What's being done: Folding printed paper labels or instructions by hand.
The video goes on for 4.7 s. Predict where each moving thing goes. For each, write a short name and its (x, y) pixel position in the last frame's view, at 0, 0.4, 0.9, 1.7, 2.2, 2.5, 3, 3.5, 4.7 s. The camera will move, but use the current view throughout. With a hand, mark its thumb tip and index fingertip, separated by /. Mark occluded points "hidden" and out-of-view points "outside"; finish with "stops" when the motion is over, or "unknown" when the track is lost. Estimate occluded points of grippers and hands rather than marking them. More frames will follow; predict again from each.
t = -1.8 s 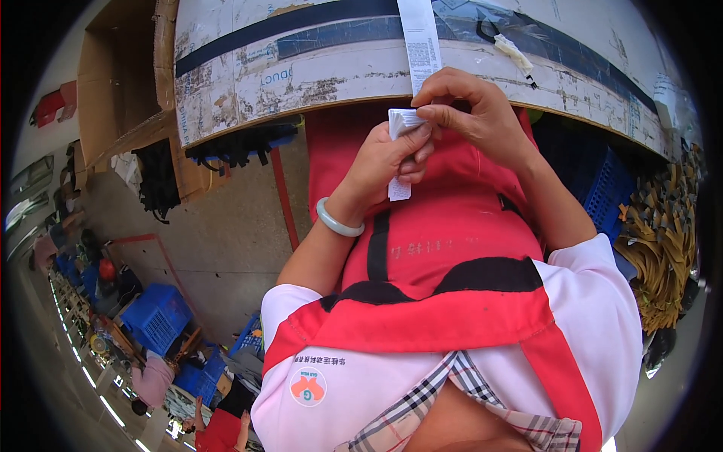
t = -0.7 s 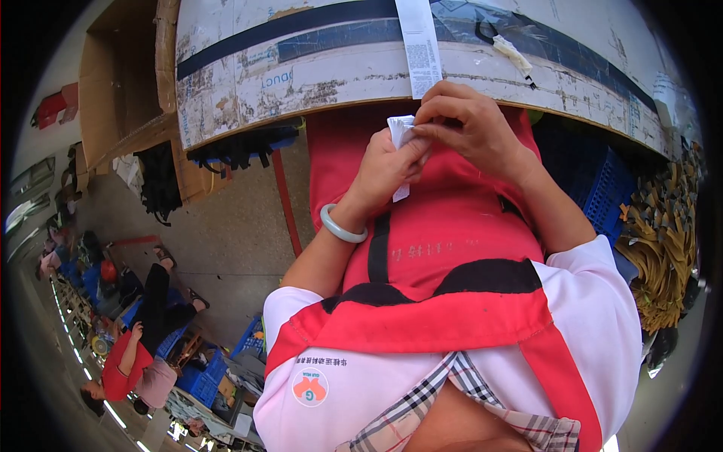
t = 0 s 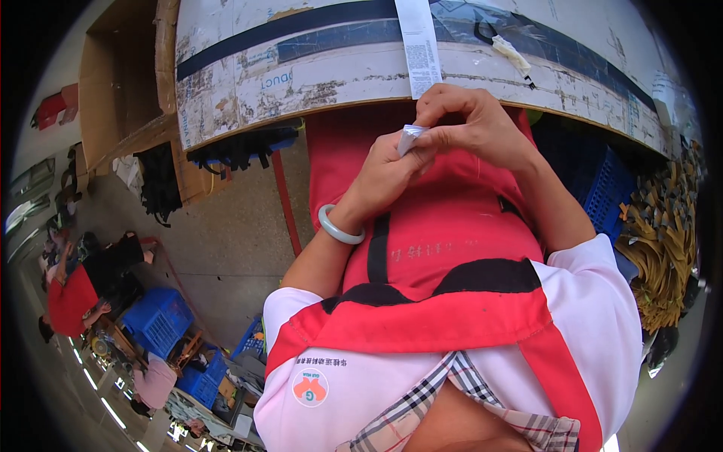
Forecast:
bundle of folded white labels: (410, 138) (404, 134) (369, 105) (371, 109) (373, 112) (379, 106) (380, 113) (381, 112) (365, 102)
white printed label strip: (419, 42) (412, 40) (411, 53) (408, 104) (409, 121) (404, 152) hidden hidden hidden
white printed label strip: hidden hidden hidden (419, 27) (419, 27) (419, 27) (419, 27) (419, 27) (403, 104)
left hand: (429, 144)/(427, 157) (428, 143)/(433, 154) (388, 99)/(391, 87) (397, 110)/(395, 95) (397, 112)/(397, 100) (398, 107)/(413, 113) (397, 110)/(414, 118) (403, 110)/(414, 118) (396, 102)/(391, 87)
right hand: (422, 147)/(415, 128) (427, 77)/(419, 68) (422, 64)/(417, 55) (415, 98)/(412, 92) (415, 105)/(415, 99) (409, 113)/(408, 112) (506, 51)/(509, 42) (470, 46)/(470, 38) (414, 93)/(413, 84)

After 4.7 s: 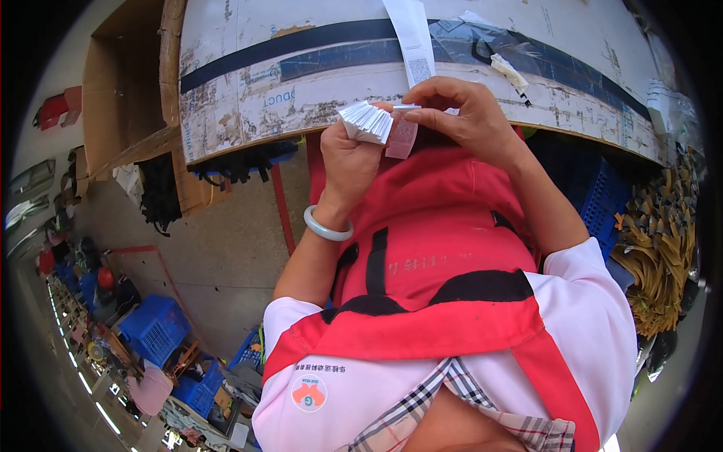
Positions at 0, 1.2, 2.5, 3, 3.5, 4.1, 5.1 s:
bundle of folded white labels: (366, 122) (368, 112) (379, 119) (349, 115) (342, 64) (347, 98) (357, 112)
white printed label strip: (415, 43) (401, 100) (399, 156) hidden hidden hidden hidden
white printed label strip: hidden hidden (346, 61) (346, 61) (344, 40) (358, 156) (387, 56)
white printed label strip: hidden hidden (411, 43) (413, 51) (411, 50) (383, 122) (395, 117)
left hand: (395, 123)/(390, 108) (391, 103)/(382, 88) (388, 112)/(409, 130) (375, 115)/(379, 115) (341, 68)/(335, 67) (375, 105)/(374, 99) (388, 113)/(385, 105)
right hand: (413, 114)/(412, 105) (414, 97)/(410, 89) (403, 127)/(402, 127) (409, 61)/(407, 54) (409, 61)/(409, 56) (389, 104)/(382, 90) (403, 109)/(401, 107)

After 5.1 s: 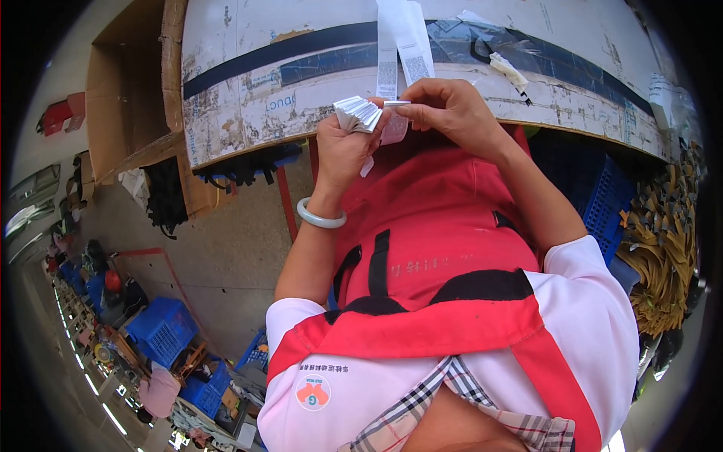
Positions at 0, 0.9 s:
white printed label strip: (394, 119) (403, 162)
right hand: (403, 111)/(402, 109) (409, 147)/(409, 151)

